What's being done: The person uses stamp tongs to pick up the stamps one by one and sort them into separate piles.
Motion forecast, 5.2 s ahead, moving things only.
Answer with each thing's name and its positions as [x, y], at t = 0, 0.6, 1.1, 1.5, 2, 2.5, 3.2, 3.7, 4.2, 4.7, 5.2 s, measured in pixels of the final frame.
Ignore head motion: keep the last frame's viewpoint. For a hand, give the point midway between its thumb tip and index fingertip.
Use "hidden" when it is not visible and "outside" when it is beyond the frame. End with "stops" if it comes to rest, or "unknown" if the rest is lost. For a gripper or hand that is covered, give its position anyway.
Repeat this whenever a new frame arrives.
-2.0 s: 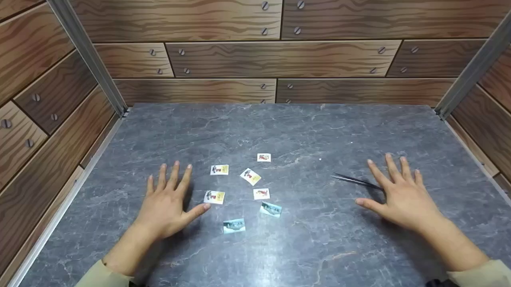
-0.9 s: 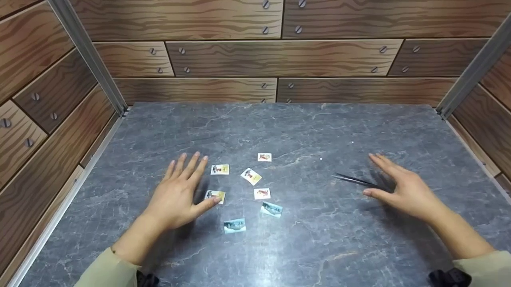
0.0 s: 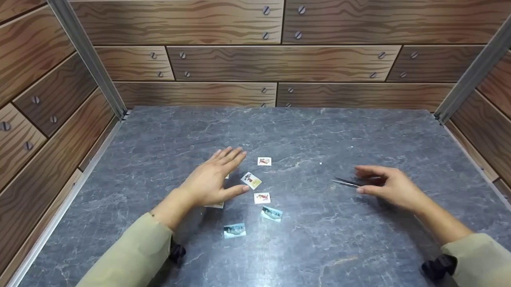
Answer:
metal stamp tongs: [357, 185] [355, 184] [355, 184] [354, 184] [354, 185] [356, 183] [348, 167] [321, 155] [305, 150] [296, 151] [292, 153]
left hand: [255, 172] [267, 172] stops
right hand: [359, 181] [357, 186] [357, 187] [357, 188] [357, 188] [359, 185] [353, 172] [329, 159] [312, 154] [303, 155] [300, 156]

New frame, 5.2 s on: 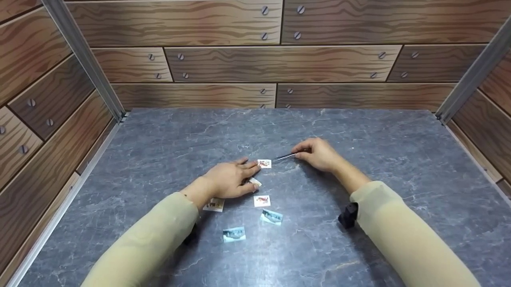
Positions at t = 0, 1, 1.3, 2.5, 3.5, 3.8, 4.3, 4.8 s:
metal stamp tongs: [292, 155] [289, 157] [289, 156] [294, 153] [307, 149] [314, 144] [334, 144] [348, 146]
white stamp with red picture: [264, 163] [264, 163] [265, 163] [270, 160] [282, 154] [289, 148] [307, 146] [322, 148]
right hand: [300, 158] [297, 160] [297, 160] [304, 157] [317, 152] [324, 148] [342, 148] [356, 149]

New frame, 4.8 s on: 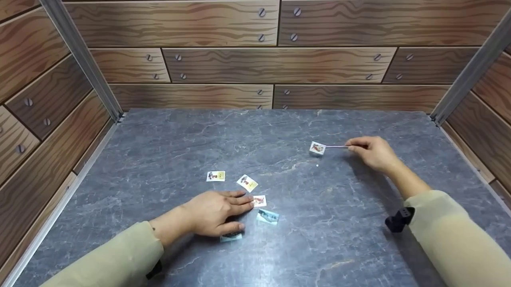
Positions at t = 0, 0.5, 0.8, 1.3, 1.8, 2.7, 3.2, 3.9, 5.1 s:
metal stamp tongs: [344, 147] [360, 149] [364, 151] [369, 151] [363, 149] [366, 147] [346, 142] [307, 166] [285, 187]
white stamp with red picture: [318, 148] [332, 151] [337, 152] [342, 153] [337, 154] stops
right hand: [352, 150] [366, 152] [371, 154] [375, 154] [370, 152] [373, 149] [352, 146] [315, 168] [295, 188]

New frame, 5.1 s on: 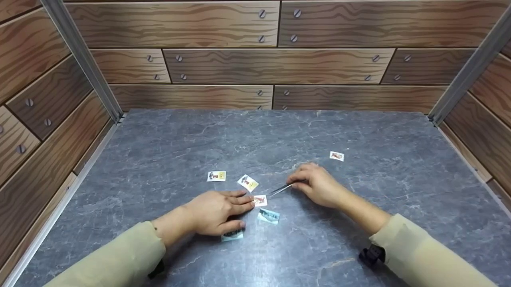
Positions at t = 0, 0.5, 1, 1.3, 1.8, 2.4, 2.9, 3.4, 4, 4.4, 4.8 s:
metal stamp tongs: [286, 187] [284, 189] [283, 187] [282, 186] [283, 186] [292, 180] [314, 169] [343, 159] [371, 150] [373, 154] [373, 154]
white stamp with red picture: [259, 201] [259, 201] [259, 201] [259, 199] [259, 200] [267, 191] [288, 176] [315, 161] [343, 150] [346, 153] [346, 153]
right hand: [296, 188] [294, 190] [290, 189] [289, 189] [290, 189] [300, 183] [321, 172] [348, 161] [378, 153] stops

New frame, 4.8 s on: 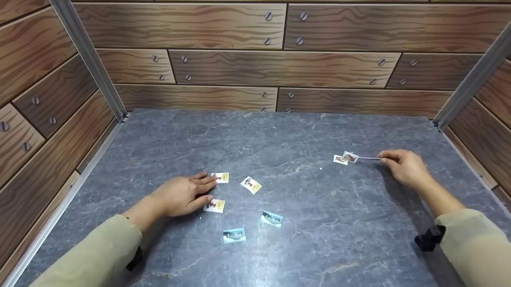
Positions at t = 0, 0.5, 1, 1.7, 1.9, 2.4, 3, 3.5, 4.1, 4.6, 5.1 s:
metal stamp tongs: [377, 159] [377, 156] [384, 153] [362, 140] [344, 139] [291, 152] [261, 164] [253, 169] [248, 170] stops
right hand: [383, 161] [382, 159] [391, 155] [370, 144] [351, 143] [300, 155] [270, 166] [262, 172] [258, 173] stops

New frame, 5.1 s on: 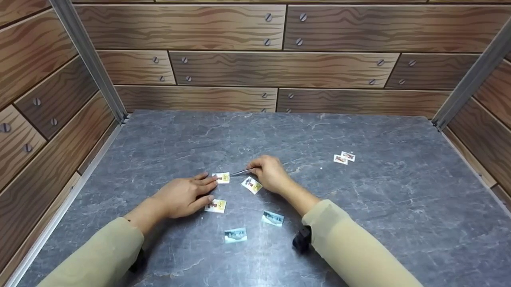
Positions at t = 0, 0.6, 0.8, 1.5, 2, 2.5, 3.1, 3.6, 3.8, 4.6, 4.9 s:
metal stamp tongs: [246, 171] [246, 170] [248, 168] [269, 161] [280, 158] [301, 159] [331, 162] [330, 151] [327, 150] stops
white and yellow stamp: [220, 178] [221, 177] [223, 175] [241, 164] [251, 162] [271, 161] [301, 164] [302, 155] [299, 155] stops
left hand: [225, 192] [225, 192] [225, 191] [241, 201] [251, 200] stops
right hand: [258, 174] [258, 173] [260, 171] [280, 164] [291, 162] [311, 162] [340, 166] [339, 154] [336, 153] [331, 152] [335, 150]

